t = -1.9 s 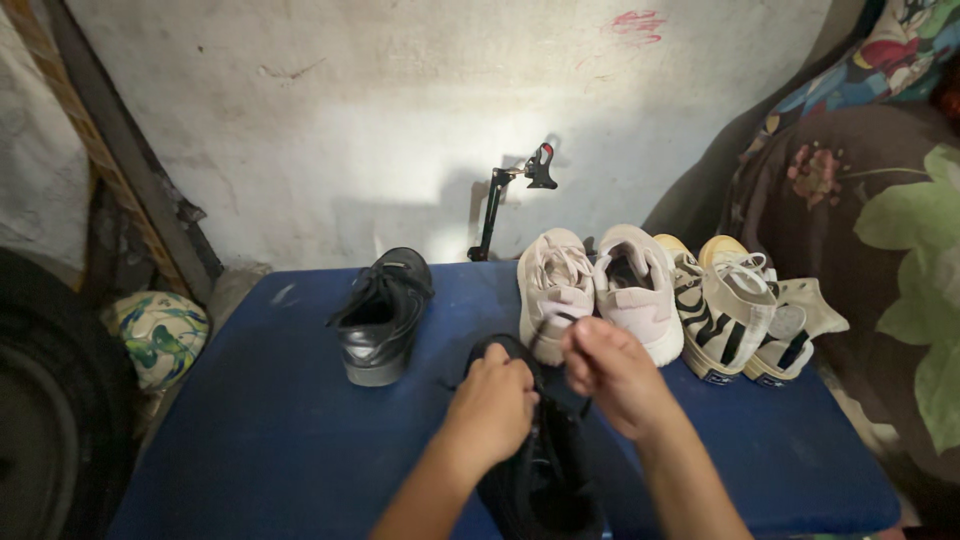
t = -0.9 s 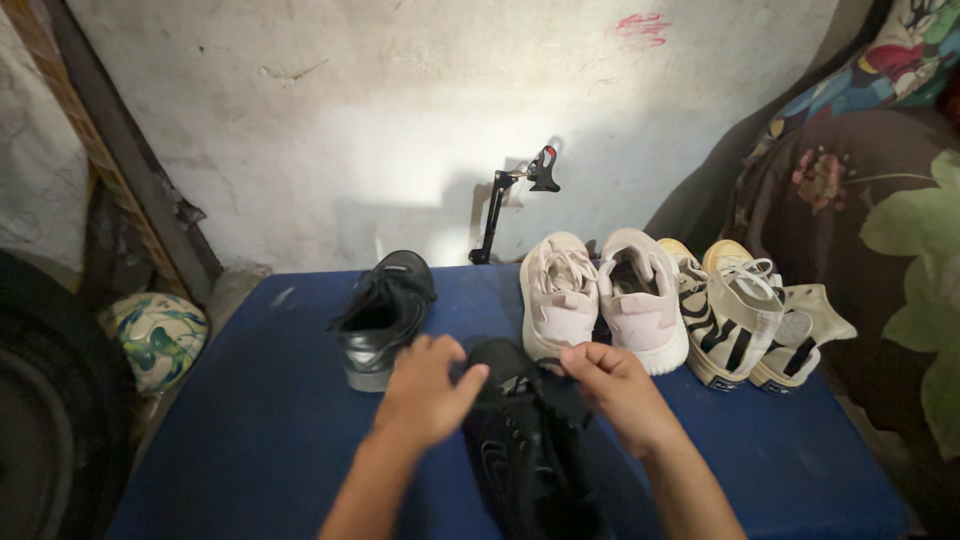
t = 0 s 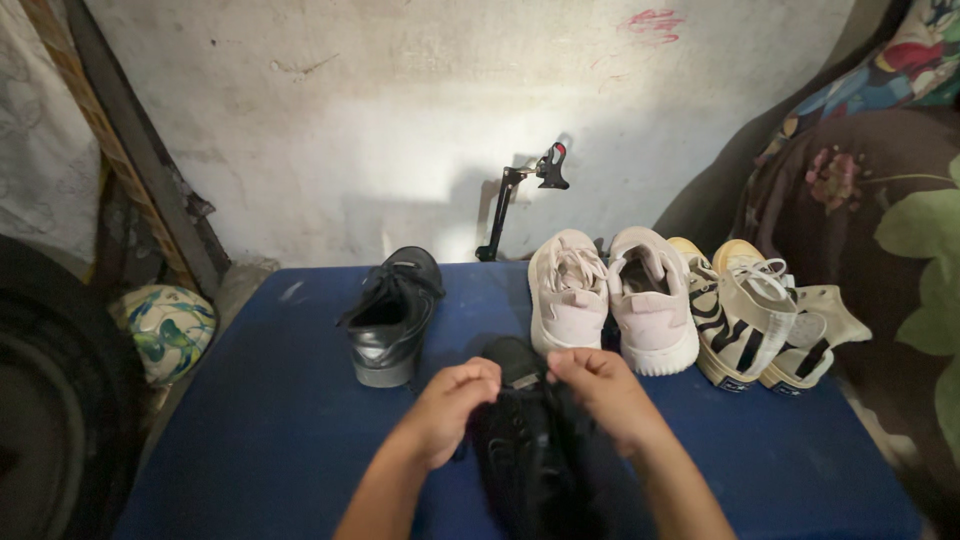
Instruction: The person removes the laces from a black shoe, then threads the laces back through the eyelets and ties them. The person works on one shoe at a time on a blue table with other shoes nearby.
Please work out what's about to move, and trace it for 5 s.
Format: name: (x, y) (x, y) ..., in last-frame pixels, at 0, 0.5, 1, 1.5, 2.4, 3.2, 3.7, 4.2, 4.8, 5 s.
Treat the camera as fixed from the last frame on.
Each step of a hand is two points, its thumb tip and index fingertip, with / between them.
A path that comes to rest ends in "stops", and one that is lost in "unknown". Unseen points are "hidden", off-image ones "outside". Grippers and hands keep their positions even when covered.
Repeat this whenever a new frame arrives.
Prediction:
black shoe: (528, 442) (528, 442) (535, 445) (538, 452) (508, 437) (506, 438) (503, 442) (479, 449) (483, 436) (487, 433)
black shoelace: (537, 382) (543, 388) (546, 390) (550, 410) (517, 392) (537, 400) (514, 396) (541, 454) (551, 454) (548, 450)
left hand: (495, 389)/(496, 394) (445, 359)/(452, 363) (526, 406)/(512, 392) (535, 438)/(520, 436) (481, 378)/(454, 392) (490, 384)/(479, 381) (474, 414)/(455, 421) (465, 405)/(448, 413) (467, 385)/(454, 393) (467, 378)/(454, 386)
right hand: (555, 359)/(553, 382) (566, 358)/(554, 378) (558, 361)/(548, 379) (565, 420)/(582, 416) (536, 365)/(533, 369) (556, 395)/(546, 398) (528, 388)/(512, 389) (574, 438)/(560, 421) (569, 438)/(559, 430) (560, 435)/(550, 426)

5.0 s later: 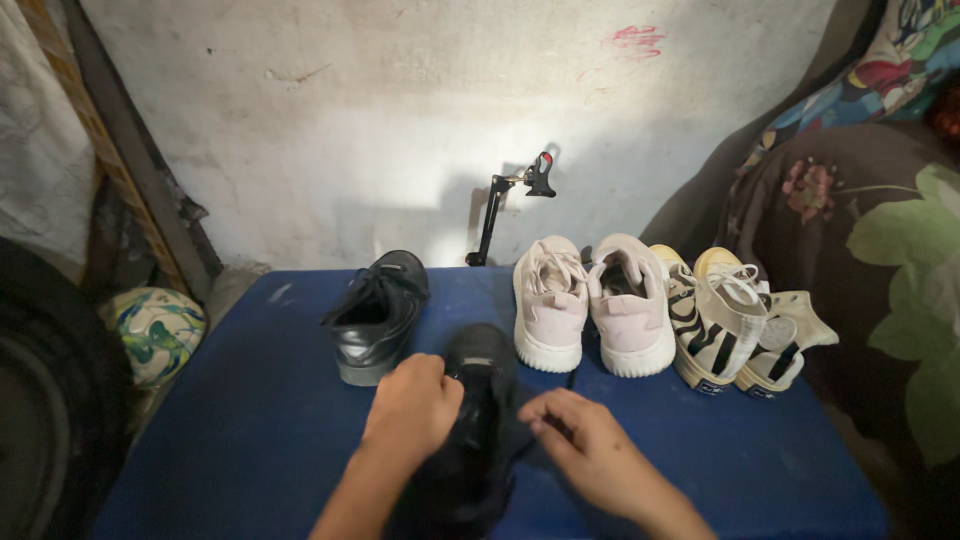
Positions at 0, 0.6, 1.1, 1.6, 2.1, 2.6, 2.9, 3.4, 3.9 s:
black shoelace: (525, 444) (527, 419) (515, 390) (472, 323) (429, 351) (442, 361) (430, 311) (494, 323) (506, 327)
left hand: (448, 375)/(437, 383) (464, 395)/(453, 380) (450, 381)/(448, 372) (447, 341)/(458, 353) (402, 323)/(412, 334) (398, 358)/(382, 371) (433, 343)/(423, 297) (382, 322)/(393, 322) (417, 364)/(414, 358)
right hand: (536, 429)/(527, 421) (544, 407)/(538, 402) (545, 396)/(547, 396) (506, 323)/(500, 321) (506, 290)/(506, 277) (446, 341)/(447, 339) (432, 316)/(433, 314) (523, 239)/(511, 254) (557, 254)/(542, 258)

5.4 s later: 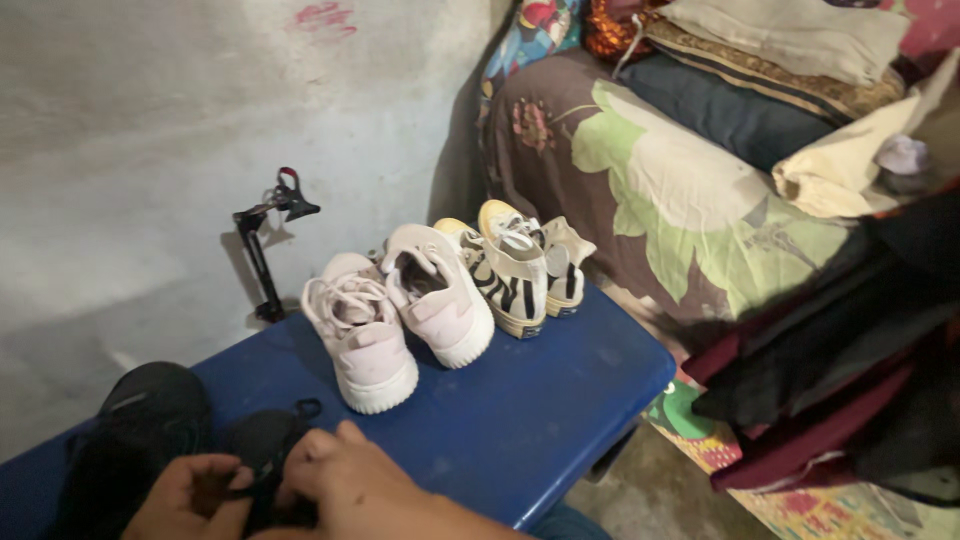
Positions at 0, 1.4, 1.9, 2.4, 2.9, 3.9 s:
black shoe: (273, 488) (495, 264) (491, 286) (489, 290) (430, 300) (301, 489)
black shoelace: (267, 477) (486, 221) (484, 240) (492, 243) (412, 283) (247, 440)
left hand: (247, 476)/(229, 466) (474, 204)/(466, 196) (477, 230)/(472, 221) (484, 241)/(480, 235) (407, 286)/(399, 278) (246, 436)/(219, 429)
right hand: (293, 533)/(296, 510) (487, 278)/(506, 263) (492, 261)/(498, 280) (502, 258)/(493, 255) (427, 301)/(430, 308) (257, 427)/(257, 434)

